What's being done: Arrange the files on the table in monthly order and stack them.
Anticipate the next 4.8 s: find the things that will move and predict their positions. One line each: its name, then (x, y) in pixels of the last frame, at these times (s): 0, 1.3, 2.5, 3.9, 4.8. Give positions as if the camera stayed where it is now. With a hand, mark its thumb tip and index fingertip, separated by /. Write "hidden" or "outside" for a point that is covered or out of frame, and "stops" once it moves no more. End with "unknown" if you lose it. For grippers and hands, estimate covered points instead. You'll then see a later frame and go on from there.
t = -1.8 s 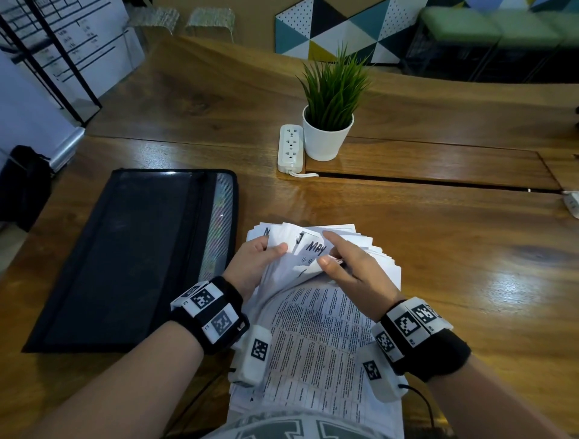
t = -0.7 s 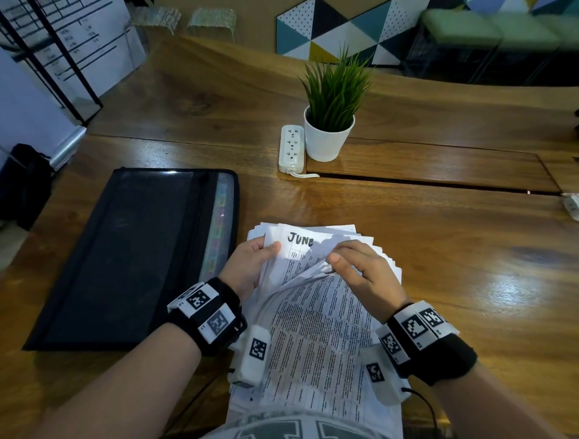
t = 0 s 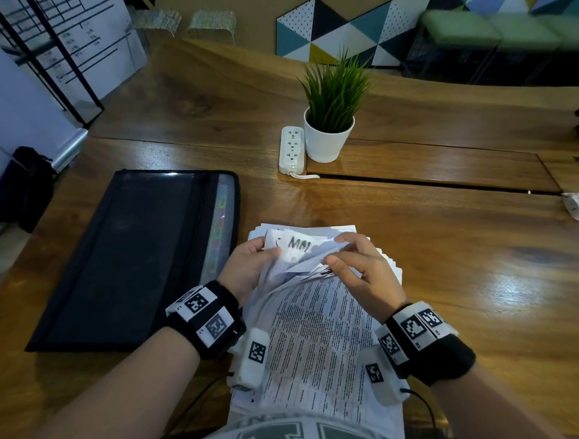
left hand: (279, 251)/(287, 249) (274, 253)/(275, 249) (265, 249)/(262, 242) (275, 259)/(260, 224) (278, 263)/(267, 222)
right hand: (328, 258)/(321, 268) (330, 248)/(321, 239) (348, 245)/(323, 271) (326, 268)/(318, 255) (329, 263)/(330, 230)

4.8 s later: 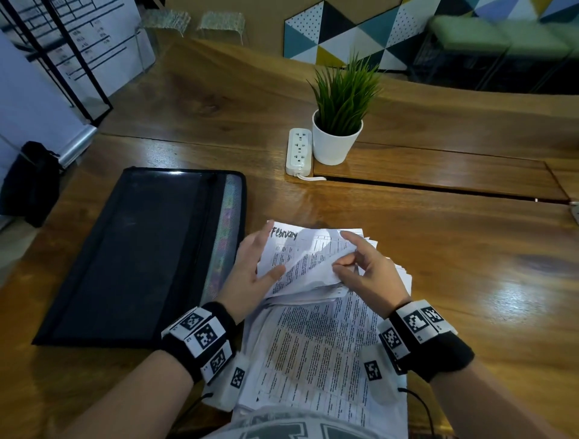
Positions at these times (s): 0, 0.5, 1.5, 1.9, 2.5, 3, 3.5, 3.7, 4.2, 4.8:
bunch of February and March sheets: (297, 253) (294, 253) (295, 242) (297, 239) (295, 240) (303, 245) (305, 244) (305, 245) (303, 248) (297, 253)
left hand: (285, 264)/(275, 223) (266, 263)/(265, 257) (280, 253)/(298, 265) (281, 253)/(300, 268) (292, 262)/(299, 265) (299, 274)/(307, 275) (308, 277)/(309, 274) (305, 275)/(307, 276) (290, 248)/(279, 278) (272, 233)/(281, 243)
right hand: (335, 265)/(337, 233) (339, 259)/(335, 241) (330, 265)/(329, 233) (330, 259)/(329, 230) (342, 255)/(338, 249) (346, 238)/(355, 269) (346, 234)/(352, 263) (345, 233)/(349, 257) (334, 275)/(336, 240) (335, 284)/(331, 281)

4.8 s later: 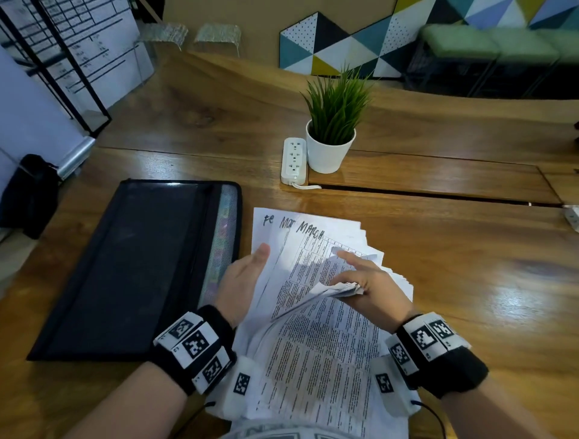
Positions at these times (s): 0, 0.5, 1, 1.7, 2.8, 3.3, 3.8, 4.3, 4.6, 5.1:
stack of printed papers with month labels: (321, 328) (325, 344) (327, 378) (326, 346) (327, 342) (327, 350) (327, 356) (323, 362) (325, 363) (318, 369)
bunch of February and March sheets: (291, 262) (241, 205) (208, 182) (302, 264) (293, 261) (180, 224) (197, 260) (201, 256) (201, 250) (190, 249)
January sheets: hidden hidden hidden hidden hidden hidden (330, 333) (325, 346) (326, 353) (324, 366)
left hand: (266, 244)/(276, 253) (217, 200)/(235, 169) (150, 142)/(147, 111) (278, 275)/(274, 269) (260, 275)/(275, 240) (126, 214)/(124, 191) (139, 250)/(134, 223) (149, 245)/(147, 219) (149, 245)/(147, 218) (138, 243)/(136, 219)
right hand: (330, 293)/(327, 290) (330, 291)/(322, 288) (367, 318)/(354, 312) (339, 308)/(332, 305) (335, 296)/(330, 288) (321, 275)/(318, 239) (315, 290)/(325, 233) (342, 271)/(341, 270) (341, 282)/(329, 266) (346, 291)/(343, 293)

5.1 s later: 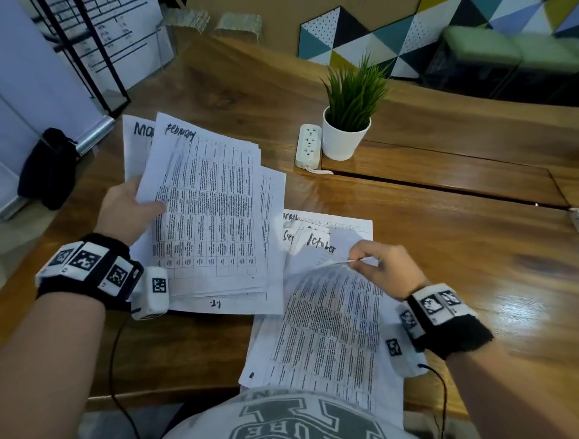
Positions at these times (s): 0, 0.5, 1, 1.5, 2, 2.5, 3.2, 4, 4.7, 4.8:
stack of printed papers with month labels: (324, 317) (326, 321) (326, 321) (339, 306) (347, 301) (335, 297) (352, 304) (346, 309) (365, 305) (363, 304)
bunch of February and March sheets: (208, 215) (255, 195) (294, 250) (300, 244) (307, 240) (287, 207) (306, 207) (303, 214) stops
January sheets: (326, 330) (366, 313) (342, 307) (330, 316) (330, 317) (324, 304) (340, 307) (346, 305) (344, 312) (344, 314)
left hand: (163, 204)/(162, 183) (217, 184)/(211, 167) (286, 267)/(288, 256) (287, 266)/(289, 260) (288, 278)/(299, 265) (269, 272)/(268, 253) (292, 279)/(287, 263) (284, 282)/(285, 272) (296, 273)/(293, 263) (293, 262)/(293, 259)
right hand: (351, 265)/(348, 266) (411, 235)/(410, 216) (359, 224)/(351, 210) (343, 237)/(334, 232) (349, 255)/(343, 233) (383, 259)/(397, 267) (376, 281)/(375, 273) (395, 296)/(397, 267) (357, 258)/(356, 223) (362, 257)/(359, 232)

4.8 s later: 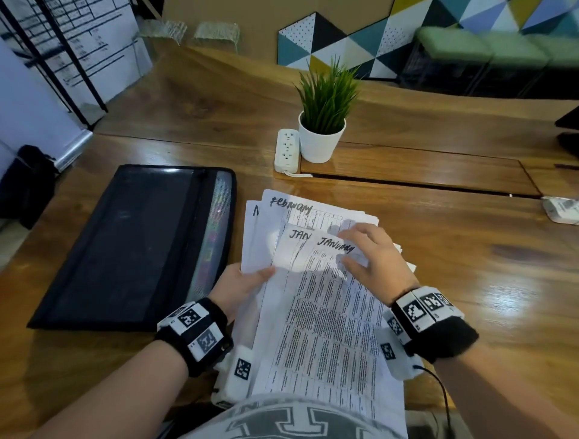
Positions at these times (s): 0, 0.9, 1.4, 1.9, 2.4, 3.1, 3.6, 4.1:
stack of printed papers with month labels: (324, 310) (318, 309) (318, 305) (322, 305) (321, 314) (318, 304) (313, 311) (309, 318)
bunch of February and March sheets: (285, 222) (276, 228) (299, 234) (299, 238) (291, 246) hidden hidden hidden
January sheets: (327, 317) (324, 318) (322, 330) (327, 321) (334, 337) hidden hidden hidden
left hand: (274, 269)/(274, 265) (267, 263)/(270, 260) (267, 261)/(267, 255) (286, 282)/(274, 265) (264, 261)/(272, 269) (285, 287)/(281, 278) (280, 286)/(288, 270) (294, 292)/(297, 283)
right hand: (342, 258)/(338, 234) (345, 271)/(346, 270) (339, 270)/(333, 261) (343, 240)/(336, 234) (329, 262)/(322, 254) (356, 227)/(382, 211) (346, 261)/(383, 227) (329, 273)/(315, 269)

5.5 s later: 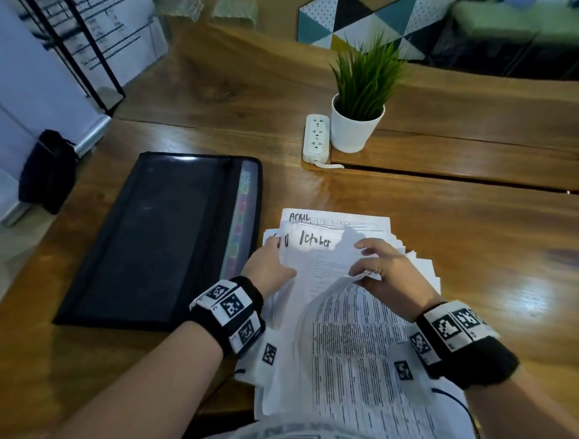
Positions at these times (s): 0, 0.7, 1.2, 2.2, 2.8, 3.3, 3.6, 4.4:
stack of printed papers with month labels: (348, 321) (342, 319) (343, 316) (350, 317) (350, 319) (350, 318) (353, 316) (356, 309)
left hand: (294, 268)/(289, 248) (282, 238)/(273, 225) (307, 243)/(312, 255) (325, 260)/(314, 251) (279, 241)/(267, 220) (311, 259)/(319, 271) (294, 241)/(284, 229) (291, 234)/(292, 223)
right hand: (356, 282)/(352, 281) (365, 291)/(344, 289) (366, 290)/(346, 287) (374, 289)/(353, 286) (376, 289)/(355, 283) (377, 292)/(353, 287) (374, 285)/(350, 280) (388, 288)/(361, 276)

